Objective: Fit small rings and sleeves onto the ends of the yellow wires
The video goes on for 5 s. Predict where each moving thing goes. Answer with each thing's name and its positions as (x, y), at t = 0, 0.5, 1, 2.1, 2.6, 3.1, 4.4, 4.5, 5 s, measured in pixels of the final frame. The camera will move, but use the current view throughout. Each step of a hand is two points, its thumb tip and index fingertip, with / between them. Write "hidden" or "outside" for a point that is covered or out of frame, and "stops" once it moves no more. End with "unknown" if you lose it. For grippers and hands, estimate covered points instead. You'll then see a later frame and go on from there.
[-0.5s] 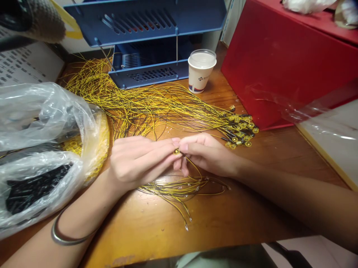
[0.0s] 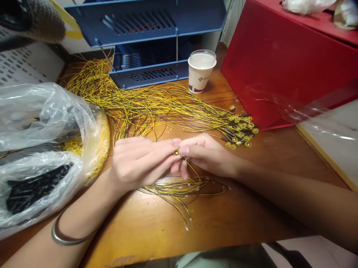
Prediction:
yellow wire with ring and black sleeve: (177, 153) (178, 153) (178, 154) (178, 154) (178, 153) (177, 148) (176, 147) (177, 145) (178, 143)
left hand: (177, 157)/(181, 147) (178, 158)/(183, 149) (178, 159)/(183, 149) (177, 159)/(182, 149) (176, 158)/(180, 148) (173, 153)/(178, 143) (168, 142)/(171, 145) (169, 143)/(171, 142) (177, 146)/(177, 141)
right hand: (178, 152)/(175, 170) (178, 152)/(173, 169) (178, 152)/(172, 170) (179, 151)/(174, 171) (179, 150)/(175, 170) (179, 145)/(176, 153) (178, 145)/(178, 145) (179, 144)/(178, 142) (178, 144)/(180, 141)

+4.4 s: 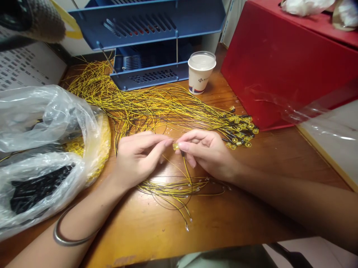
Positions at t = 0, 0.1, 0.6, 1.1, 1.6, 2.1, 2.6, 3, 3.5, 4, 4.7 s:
left hand: (169, 143)/(172, 145) (170, 144)/(171, 143) (177, 147)/(178, 142) (174, 147)/(179, 145) (176, 144)/(173, 143) (178, 147)/(174, 148) (170, 137)/(173, 144) (178, 145)/(170, 146) (179, 148)/(172, 150) (179, 148)/(175, 159) (179, 150)/(179, 141)
right hand: (178, 146)/(178, 145) (179, 145)/(179, 143) (178, 144)/(180, 142) (178, 144)/(180, 141) (180, 141)/(182, 139) (177, 144)/(179, 141) (180, 140)/(177, 138) (180, 141)/(174, 139) (177, 146)/(180, 144) (176, 147)/(177, 145) (176, 142)/(177, 146)

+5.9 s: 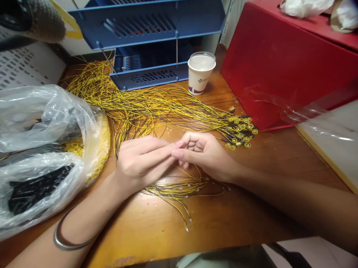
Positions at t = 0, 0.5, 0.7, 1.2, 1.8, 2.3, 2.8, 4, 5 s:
yellow wire with ring and black sleeve: (177, 152) (178, 152) (177, 152) (176, 147) (176, 140) stops
left hand: (177, 155)/(189, 148) (178, 155)/(186, 146) (177, 154)/(185, 146) (175, 151)/(184, 140) (173, 146)/(178, 140) (174, 146)/(177, 145) (172, 142)/(175, 138) (174, 147)/(178, 140) (175, 146)/(177, 141)
right hand: (171, 161)/(179, 154) (173, 163)/(181, 152) (174, 159)/(180, 153) (178, 145)/(180, 152) (176, 144)/(177, 143) (175, 148)/(176, 149) (177, 143)/(177, 148) (178, 142)/(179, 150) (180, 142)/(179, 151)

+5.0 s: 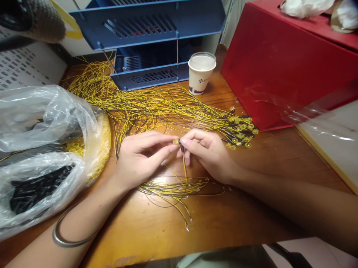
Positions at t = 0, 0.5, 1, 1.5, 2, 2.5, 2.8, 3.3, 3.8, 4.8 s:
yellow wire with ring and black sleeve: (177, 142) (179, 141) (177, 143) (175, 149) (175, 149) (175, 149) (174, 150) (175, 149) (175, 150) (175, 152)
left hand: (175, 146)/(178, 141) (175, 144)/(178, 141) (175, 145)/(179, 144) (174, 151)/(168, 165) (174, 151)/(167, 165) (176, 151)/(168, 165) (175, 152)/(167, 166) (174, 150)/(168, 165) (175, 152)/(166, 166) (177, 155)/(165, 168)
right hand: (181, 142)/(180, 151) (178, 142)/(179, 151) (175, 144)/(180, 162) (173, 150)/(189, 162) (171, 150)/(190, 160) (172, 149)/(191, 159) (172, 152)/(190, 160) (172, 149)/(190, 160) (173, 152)/(189, 162) (172, 154)/(191, 163)

